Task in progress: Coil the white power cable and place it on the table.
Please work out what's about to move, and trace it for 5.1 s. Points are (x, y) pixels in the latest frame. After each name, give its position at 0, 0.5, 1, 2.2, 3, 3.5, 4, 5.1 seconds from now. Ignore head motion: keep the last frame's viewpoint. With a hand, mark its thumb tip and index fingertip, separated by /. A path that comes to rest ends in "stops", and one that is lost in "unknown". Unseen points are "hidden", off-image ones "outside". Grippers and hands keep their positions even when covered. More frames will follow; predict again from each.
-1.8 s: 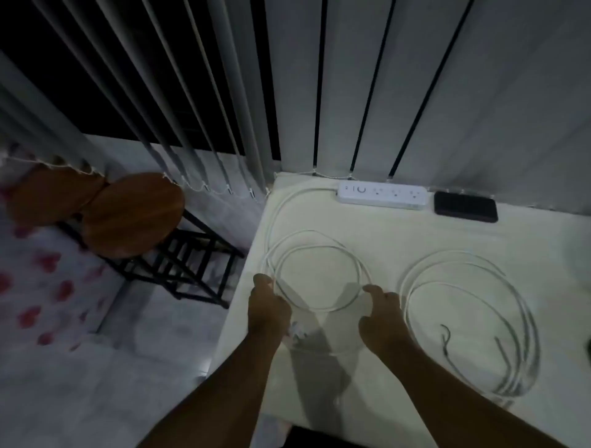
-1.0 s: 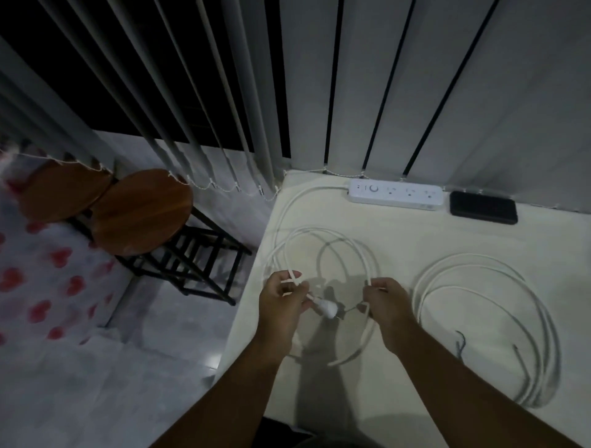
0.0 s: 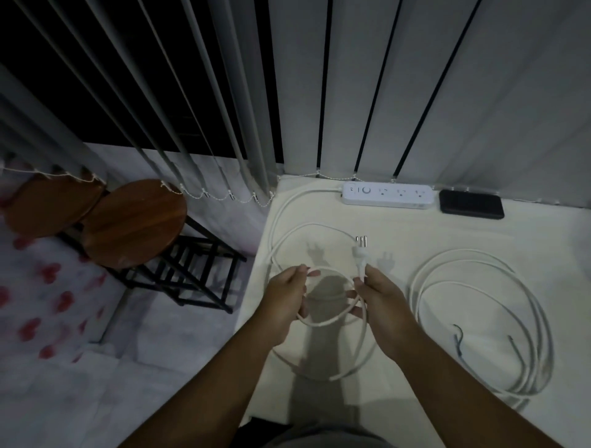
white power cable with plug: (317, 297) (316, 295) (319, 287) (316, 290) (316, 276) (321, 284) (321, 290) (323, 285)
left hand: (302, 267)/(317, 273) (305, 255)/(324, 270) (294, 256)/(305, 259) (302, 269)/(317, 281) (295, 258)/(314, 276) (310, 304)/(320, 292) (317, 264)/(326, 270) (311, 292)/(316, 298)
right hand: (355, 280)/(345, 273) (339, 284)/(323, 271) (348, 277)/(335, 276) (343, 284)/(326, 283) (330, 274)/(302, 294) (344, 284)/(341, 285) (328, 282)/(322, 266) (335, 294)/(324, 297)

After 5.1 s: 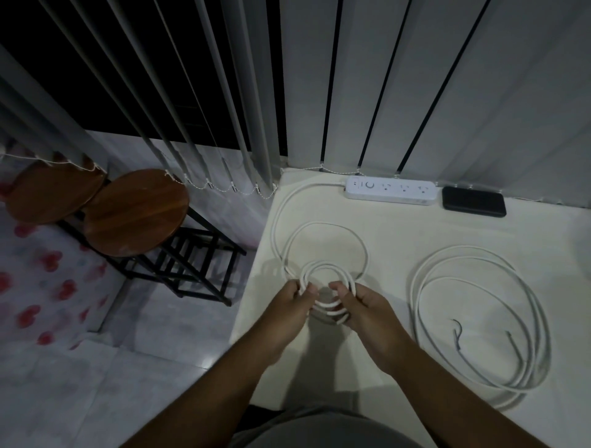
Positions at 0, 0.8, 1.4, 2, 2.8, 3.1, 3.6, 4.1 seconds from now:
white power cable with plug: (325, 277) (322, 282) (321, 279) (313, 267) (329, 270) (327, 273) (322, 267) (320, 269)
left hand: (314, 283)/(318, 290) (311, 285)/(319, 281) (309, 295)/(312, 287) (296, 262)/(299, 274) (319, 287)/(319, 284) (320, 281)/(322, 260) (306, 284)/(315, 283) (301, 264)/(303, 263)
right hand: (337, 286)/(326, 289) (336, 279)/(327, 264) (336, 273)/(324, 265) (343, 278)/(318, 310) (342, 273)/(333, 264) (346, 278)/(332, 258) (340, 270)/(324, 242) (320, 264)/(332, 226)

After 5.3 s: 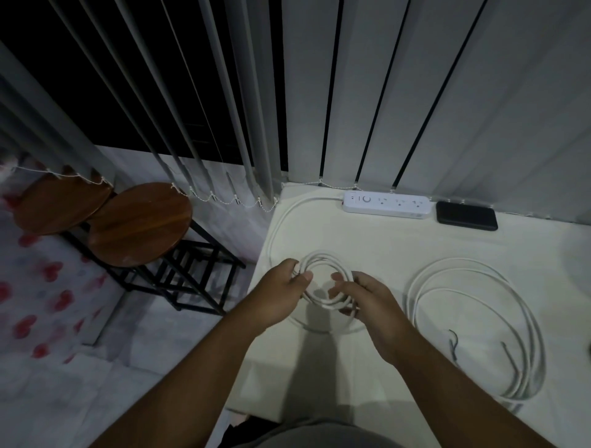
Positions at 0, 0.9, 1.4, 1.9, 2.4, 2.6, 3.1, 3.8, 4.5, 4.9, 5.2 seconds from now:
white power cable with plug: (322, 279) (314, 290) (315, 291) (311, 281) (333, 296) (323, 279) (318, 259) (322, 253) (321, 248) (321, 241) (318, 241)
left hand: (310, 271)/(305, 281) (293, 278)/(304, 291) (316, 303)/(312, 311) (302, 289)/(316, 303) (326, 282)/(328, 282) (310, 265)/(322, 271) (306, 255)/(310, 258) (312, 251)/(313, 244) (317, 237)/(284, 223) (315, 229)/(314, 230) (307, 229)/(305, 232)
right hand: (334, 281)/(330, 279) (327, 291)/(319, 288) (332, 288)/(319, 278) (324, 296)/(346, 290) (344, 290)/(336, 281) (334, 269)/(345, 252) (321, 264)/(341, 286) (332, 256)/(325, 231) (328, 246)/(318, 226) (330, 235)/(327, 214) (315, 241)/(330, 215)

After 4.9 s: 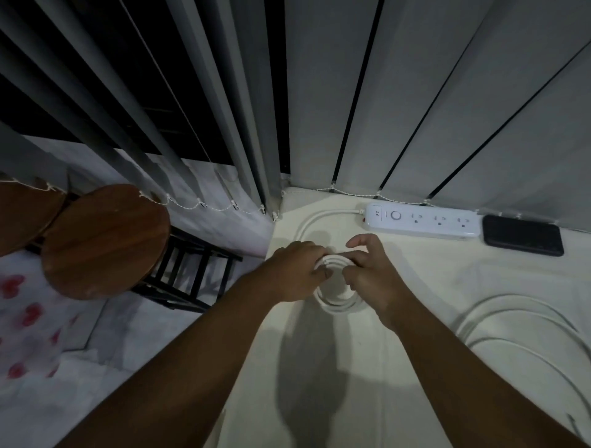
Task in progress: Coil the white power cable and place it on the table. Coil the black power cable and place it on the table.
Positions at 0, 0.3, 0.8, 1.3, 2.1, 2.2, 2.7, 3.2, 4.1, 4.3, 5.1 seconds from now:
white power cable with plug: (337, 282) (333, 279) (332, 257) (325, 237) (325, 223) (327, 229) stops
black fan power cable: hidden hidden hidden hidden hidden hidden outside outside (569, 381) (561, 378) (565, 374)
left hand: (330, 269)/(329, 267) (319, 264)/(315, 266) (315, 245)/(311, 255) (316, 255)/(303, 226) (321, 244)/(306, 215) (323, 247)/(308, 217) (381, 325)/(358, 277) outside/(536, 380) outside outside outside
right hand: (351, 279)/(347, 250) (330, 285)/(350, 246) (347, 251)/(334, 238) (324, 266)/(336, 232) (336, 247)/(340, 214) (342, 253)/(348, 219) (397, 332)/(409, 292) (590, 444)/(586, 386) outside outside outside

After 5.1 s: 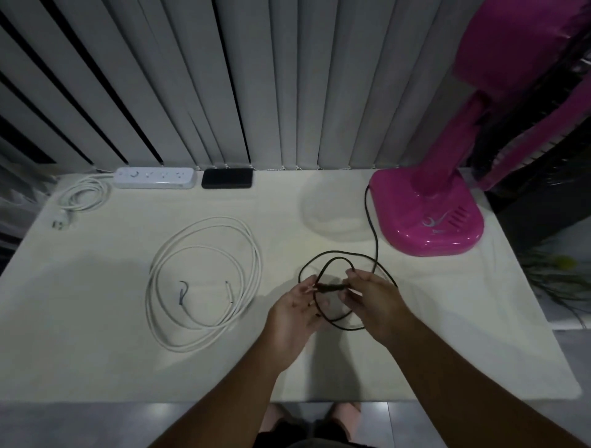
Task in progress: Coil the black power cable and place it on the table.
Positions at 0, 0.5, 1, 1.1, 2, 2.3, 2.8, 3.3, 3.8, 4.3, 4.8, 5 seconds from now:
black fan power cable: (340, 289) (340, 297) (334, 296) (334, 294) (333, 287) (333, 293) (331, 291) (332, 292) (327, 274) (323, 280) stops
left hand: (308, 295)/(320, 279) (310, 287)/(315, 274) (332, 274)/(341, 270) (336, 269)/(346, 270) (320, 271)/(336, 278) (330, 264)/(343, 270) (328, 276)/(343, 276) (330, 269)/(335, 261) (309, 286)/(336, 273) (321, 286)/(325, 270) (321, 280)/(328, 259) (331, 285)/(337, 267)
right hand: (346, 278)/(344, 274) (318, 291)/(322, 285) (352, 279)/(342, 285) (357, 276)/(347, 277) (355, 272)/(345, 270) (354, 270)/(347, 278) (357, 283)/(354, 292) (355, 282)/(347, 279) (357, 273)/(350, 268) (345, 284)/(344, 273) (345, 273)/(343, 278) (346, 274)/(344, 276)

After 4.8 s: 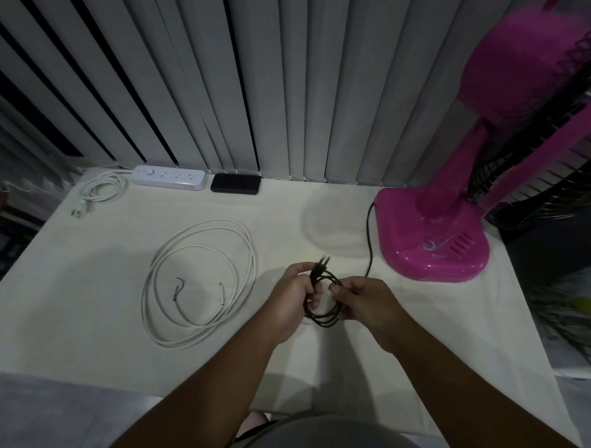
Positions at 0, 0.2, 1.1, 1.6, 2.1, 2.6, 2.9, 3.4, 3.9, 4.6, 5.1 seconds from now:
black fan power cable: (324, 297) (326, 293) (333, 306) (346, 317) (352, 312) (348, 301) (344, 297) (357, 298) (369, 296) (351, 267) (351, 259)
left hand: (307, 293)/(318, 272) (315, 299)/(325, 282) (320, 308)/(331, 304) (335, 313)/(346, 307) (337, 300)/(350, 298) (339, 300)/(344, 295) (324, 302)/(338, 290) (341, 290)/(351, 280) (354, 292)/(357, 278) (343, 288)/(350, 280) (344, 240)/(337, 243)
right hand: (332, 288)/(330, 293) (334, 289)/(332, 292) (345, 299)/(340, 319) (353, 315)/(357, 323) (356, 306)/(342, 301) (357, 304)/(351, 295) (346, 308)/(349, 291) (361, 288)/(359, 292) (376, 289)/(375, 286) (358, 269)/(356, 265) (347, 267)/(348, 273)

